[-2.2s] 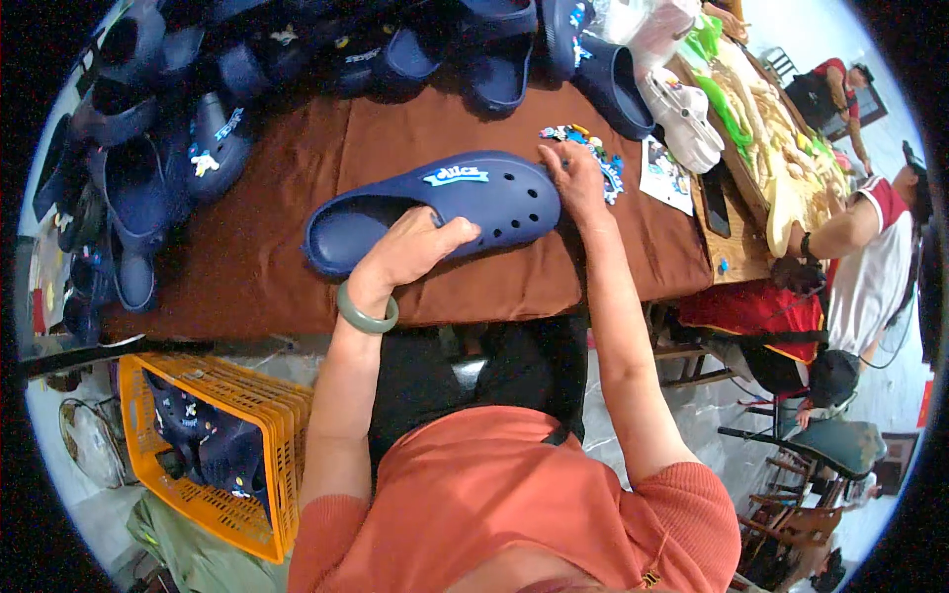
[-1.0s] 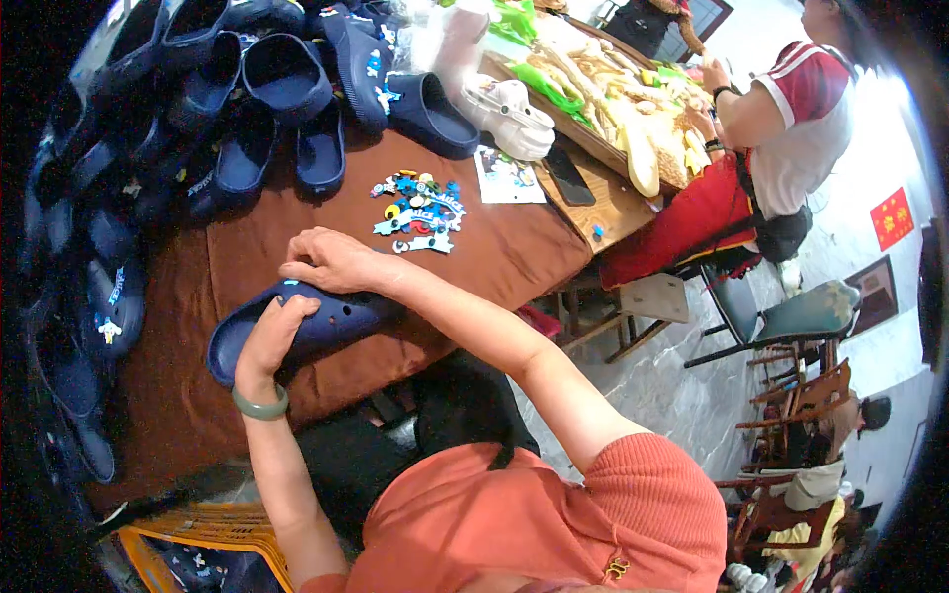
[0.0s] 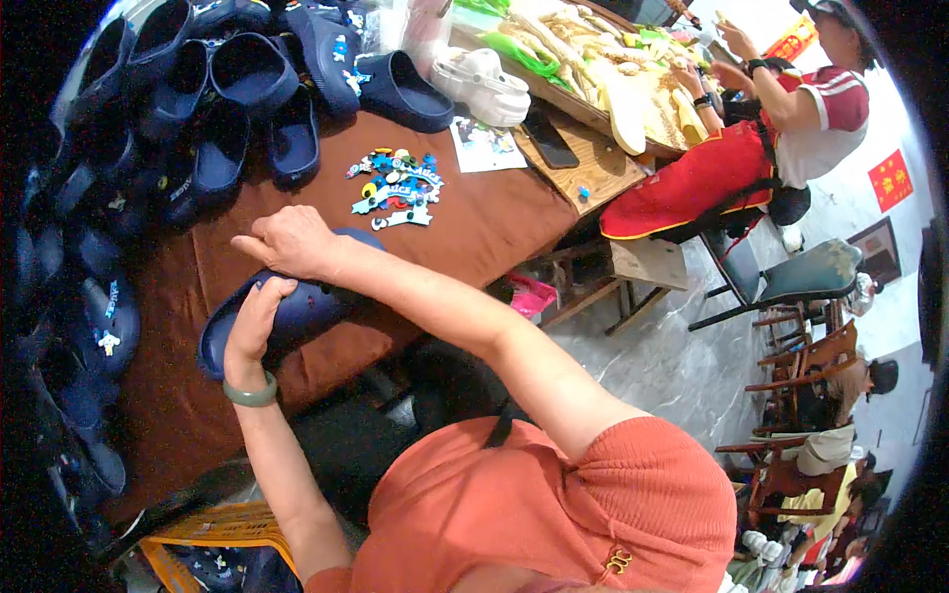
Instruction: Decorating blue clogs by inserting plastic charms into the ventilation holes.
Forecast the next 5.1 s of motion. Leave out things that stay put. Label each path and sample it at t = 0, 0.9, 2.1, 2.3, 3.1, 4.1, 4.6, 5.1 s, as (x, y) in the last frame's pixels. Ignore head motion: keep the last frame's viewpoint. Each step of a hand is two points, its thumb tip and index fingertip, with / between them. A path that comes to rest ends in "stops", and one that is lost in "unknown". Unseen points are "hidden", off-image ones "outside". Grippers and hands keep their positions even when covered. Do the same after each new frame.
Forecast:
navy blue clog: (297, 304) (297, 303) (283, 316) stops
blue Alice banner charm: hidden hidden (364, 228) (316, 245) (301, 271) (292, 262) stops
left hand: (283, 285)/(297, 290) (290, 294)/(303, 296) (309, 310)/(320, 312) (312, 313)/(320, 315) (318, 326)/(323, 324) (298, 298)/(306, 310) stops
right hand: (239, 244)/(270, 245) (391, 177)/(391, 168) (367, 238)/(360, 227) (330, 250)/(321, 238) (331, 264)/(308, 265) (360, 203)/(353, 194) (410, 226)/(408, 206) (409, 201)/(414, 186)

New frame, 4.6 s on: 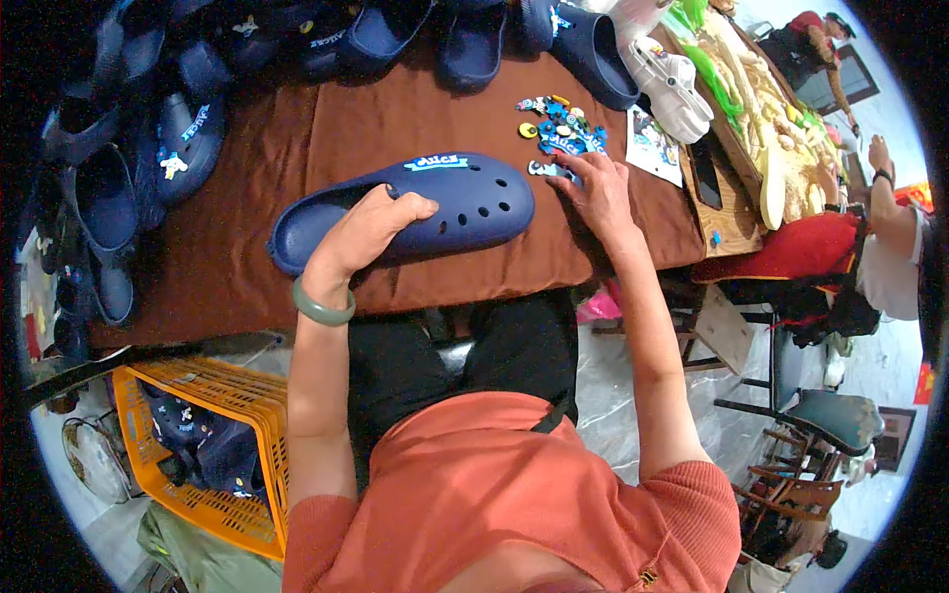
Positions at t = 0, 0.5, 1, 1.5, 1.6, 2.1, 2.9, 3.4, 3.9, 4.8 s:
blue Alice banner charm: hidden hidden hidden (580, 147) (580, 146) (548, 149) (497, 180) (488, 173) (502, 181) (489, 173)
right hand: (553, 184)/(559, 164) (564, 160)/(574, 149) (561, 160)/(568, 143) (567, 159)/(574, 145) (573, 154)/(580, 142) (541, 156)/(531, 146) (514, 203)/(513, 174) (505, 207)/(517, 206) (595, 164)/(593, 160) (502, 215)/(496, 177)

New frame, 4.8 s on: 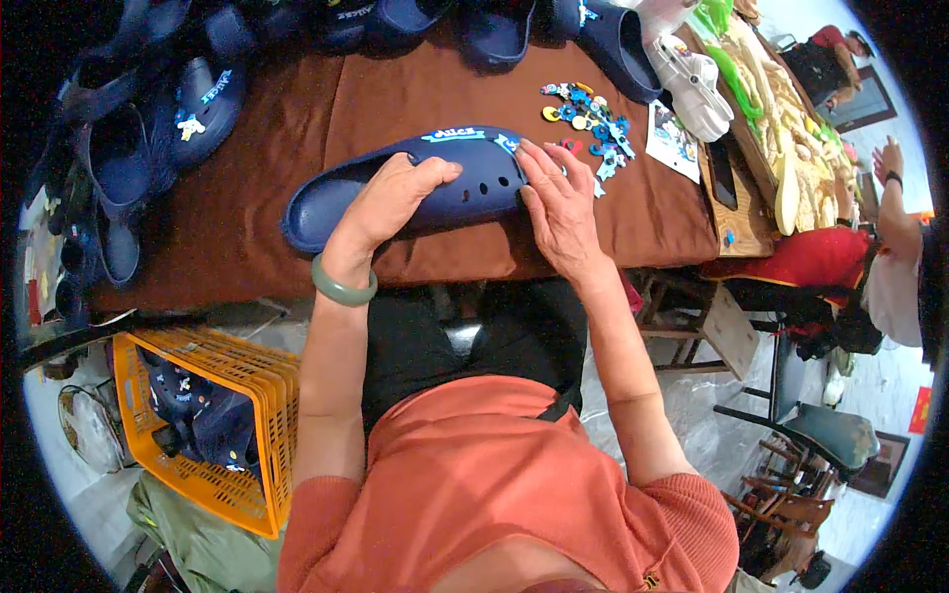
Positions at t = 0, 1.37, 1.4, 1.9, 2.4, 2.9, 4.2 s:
red and white charm: (569, 147) (563, 147) (563, 146) (562, 175) (514, 186) (509, 179) (501, 171)
left hand: (443, 167)/(458, 172) (441, 180)/(456, 176) (445, 180)/(459, 174) (448, 172)/(455, 186) (446, 186)/(465, 180) (456, 181)/(462, 196) (443, 176)/(449, 183)
right hand: (520, 192)/(517, 153) (568, 149)/(568, 132) (570, 146)/(572, 130) (561, 178)/(554, 168) (510, 181)/(515, 175) (507, 181)/(518, 164) (503, 214)/(496, 181)

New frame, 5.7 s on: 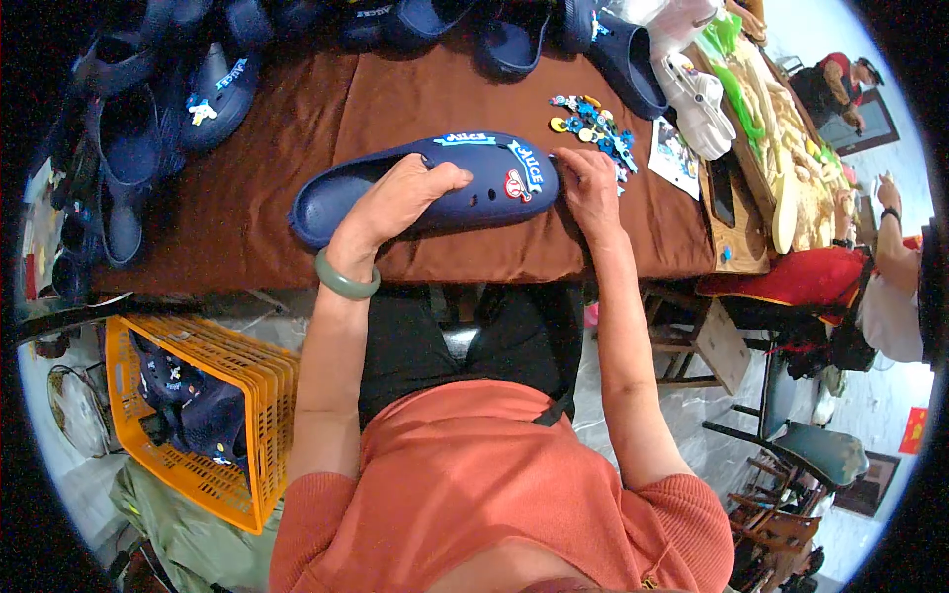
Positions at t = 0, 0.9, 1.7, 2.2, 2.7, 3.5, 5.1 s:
navy blue clog: (424, 187) (419, 189) (415, 190) (420, 190) (425, 187) (432, 184) (298, 130)
small white round charm: (558, 156) (517, 186) (489, 199) (482, 194) (476, 191) (472, 194) hidden
left hand: (464, 179)/(456, 194) (467, 174)/(467, 196) (485, 192)/(489, 186) (487, 200)/(489, 185) (474, 195)/(470, 192) (470, 201)/(451, 185) unknown
right hand: (562, 164)/(558, 151) (534, 191)/(526, 175) (487, 218)/(487, 206) (491, 233)/(484, 208) (482, 242)/(478, 223) (594, 140)/(603, 132) (572, 142)/(583, 135)

